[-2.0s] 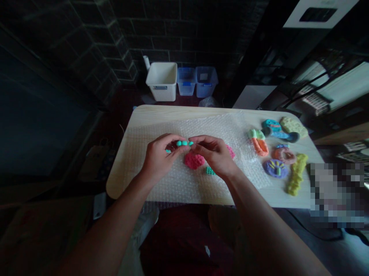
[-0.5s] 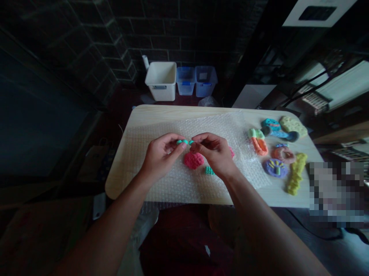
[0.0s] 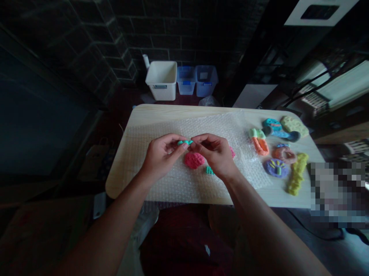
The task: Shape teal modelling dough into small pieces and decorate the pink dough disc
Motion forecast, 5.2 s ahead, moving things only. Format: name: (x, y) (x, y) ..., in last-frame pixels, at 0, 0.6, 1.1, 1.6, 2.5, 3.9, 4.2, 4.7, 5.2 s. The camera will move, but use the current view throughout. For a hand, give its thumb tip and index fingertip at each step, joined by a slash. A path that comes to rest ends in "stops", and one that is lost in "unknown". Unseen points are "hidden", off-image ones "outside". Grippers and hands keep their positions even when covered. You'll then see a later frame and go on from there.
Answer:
row of teal dough beads: (185, 142) (186, 141) (186, 144) (186, 145) (189, 145) (171, 165) stops
lump of teal dough: hidden hidden hidden hidden hidden (164, 143) (160, 141) (173, 157) (166, 167)
left hand: (189, 145)/(188, 142) (188, 143)/(186, 140) (189, 148)/(188, 144) (190, 149)/(189, 145) (186, 149)/(185, 142) (165, 148)/(167, 141) (159, 136)/(163, 139) (172, 139)/(170, 161) (164, 146)/(169, 167)
right hand: (190, 146)/(192, 142) (189, 149)/(189, 141) (188, 151)/(189, 146) (188, 153)/(188, 147) (193, 151)/(193, 144) (177, 168)/(173, 167) (183, 161)/(182, 158) (170, 170)/(167, 154) (166, 178)/(164, 169)

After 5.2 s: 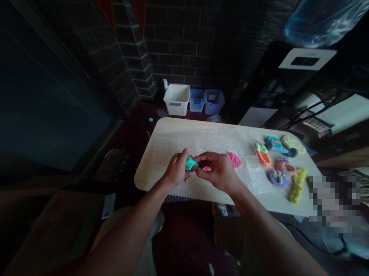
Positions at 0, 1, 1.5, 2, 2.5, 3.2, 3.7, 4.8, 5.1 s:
lump of teal dough: (190, 163) (184, 154) (186, 162) (165, 146) (182, 141) (188, 142) (186, 145) (190, 154) (187, 149)
small teal dough ball: hidden hidden hidden (215, 140) hidden hidden (202, 151) (197, 150) (200, 154)
left hand: (191, 147)/(191, 164) (186, 144)/(184, 161) (192, 153)/(190, 164) (168, 138)/(169, 150) (180, 135)/(181, 144) (186, 136)/(187, 145) (184, 138)/(184, 148) (191, 145)/(188, 157) (194, 147)/(191, 159)
right hand: (192, 169)/(190, 163) (186, 157)/(181, 152) (193, 164)/(190, 165) (211, 143)/(212, 143) (197, 148)/(200, 151) (205, 148)/(204, 151) (202, 153)/(196, 147) (192, 155)/(192, 152) (190, 157)/(195, 156)

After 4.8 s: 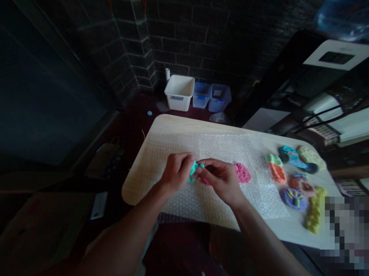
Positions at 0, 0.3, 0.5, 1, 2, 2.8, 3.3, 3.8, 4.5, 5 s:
lump of teal dough: (193, 168) (189, 161) (187, 157) (181, 152) (189, 152) (190, 156) stops
small teal dough ball: (202, 166) (205, 170) (208, 169) hidden hidden (229, 158) hidden hidden hidden hidden
left hand: (194, 156)/(190, 171) (198, 160)/(194, 174) (184, 148)/(183, 162) (179, 144)/(178, 156) (193, 157)/(193, 149) (183, 161)/(187, 150) (191, 187)/(192, 174) (189, 185)/(193, 178) (191, 180)/(191, 178) (190, 180)/(190, 178)
right hand: (196, 172)/(196, 166) (193, 174)/(198, 171) (198, 172)/(202, 173) (214, 157)/(210, 152) (234, 153)/(225, 154) (227, 158)/(222, 153) (237, 157)/(232, 158) (238, 162)/(239, 168) (227, 163)/(229, 170) (236, 154)/(223, 158)

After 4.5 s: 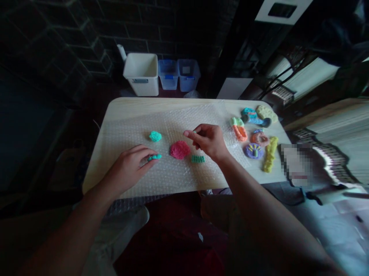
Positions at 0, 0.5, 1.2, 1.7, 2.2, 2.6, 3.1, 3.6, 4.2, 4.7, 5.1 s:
small teal dough ball: hidden hidden (187, 135) (176, 142) (161, 139) (149, 137) (166, 143) (176, 137) (166, 138) (159, 138) (162, 142)
left hand: (157, 159)/(159, 156) (157, 159)/(159, 157) (159, 144)/(159, 141) (173, 145)/(171, 140) (160, 131)/(160, 134) (151, 133)/(158, 132) (165, 132)/(168, 145) (158, 134)/(163, 141) (162, 137)/(167, 143) (158, 134)/(167, 138) (165, 138)/(172, 140)
right hand: (184, 131)/(192, 138) (193, 120)/(186, 130) (178, 138)/(184, 136) (174, 145)/(172, 142) (163, 138)/(166, 130) (163, 134)/(164, 131) (159, 147)/(154, 143) (167, 137)/(171, 141) (163, 141)/(161, 137) (161, 143)/(152, 134) (162, 145)/(158, 141)

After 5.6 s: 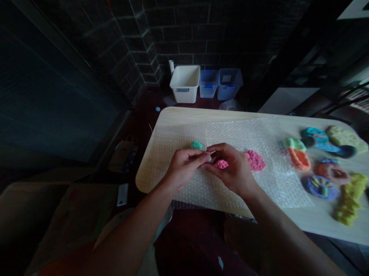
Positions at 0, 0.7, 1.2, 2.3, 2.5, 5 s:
left hand: (214, 156)/(213, 157) (194, 152)/(197, 154) (196, 168)/(199, 168) (196, 165)/(198, 163) (196, 164)/(199, 163) unknown
right hand: (204, 162)/(205, 154) (223, 145)/(218, 151) (224, 145)/(217, 148) (216, 148)/(214, 154) (212, 151)/(215, 162) (221, 153)/(218, 149)

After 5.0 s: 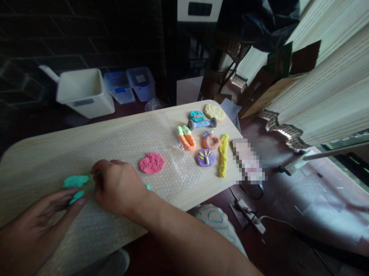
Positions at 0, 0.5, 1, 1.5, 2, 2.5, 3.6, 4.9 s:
row of teal dough beads: hidden (70, 202) (46, 211) (38, 214) (41, 214) (45, 214) (38, 216) (35, 220)
small teal dough ball: hidden (107, 173) (79, 188) (78, 189) (77, 191) hidden (49, 208) (43, 215)
right hand: (91, 182)/(90, 177) (103, 180)/(92, 180) (58, 201)/(79, 186) (48, 197)/(64, 194) (65, 203)/(71, 190) (47, 201)/(71, 190) (40, 221)/(54, 209) (39, 229)/(36, 219)

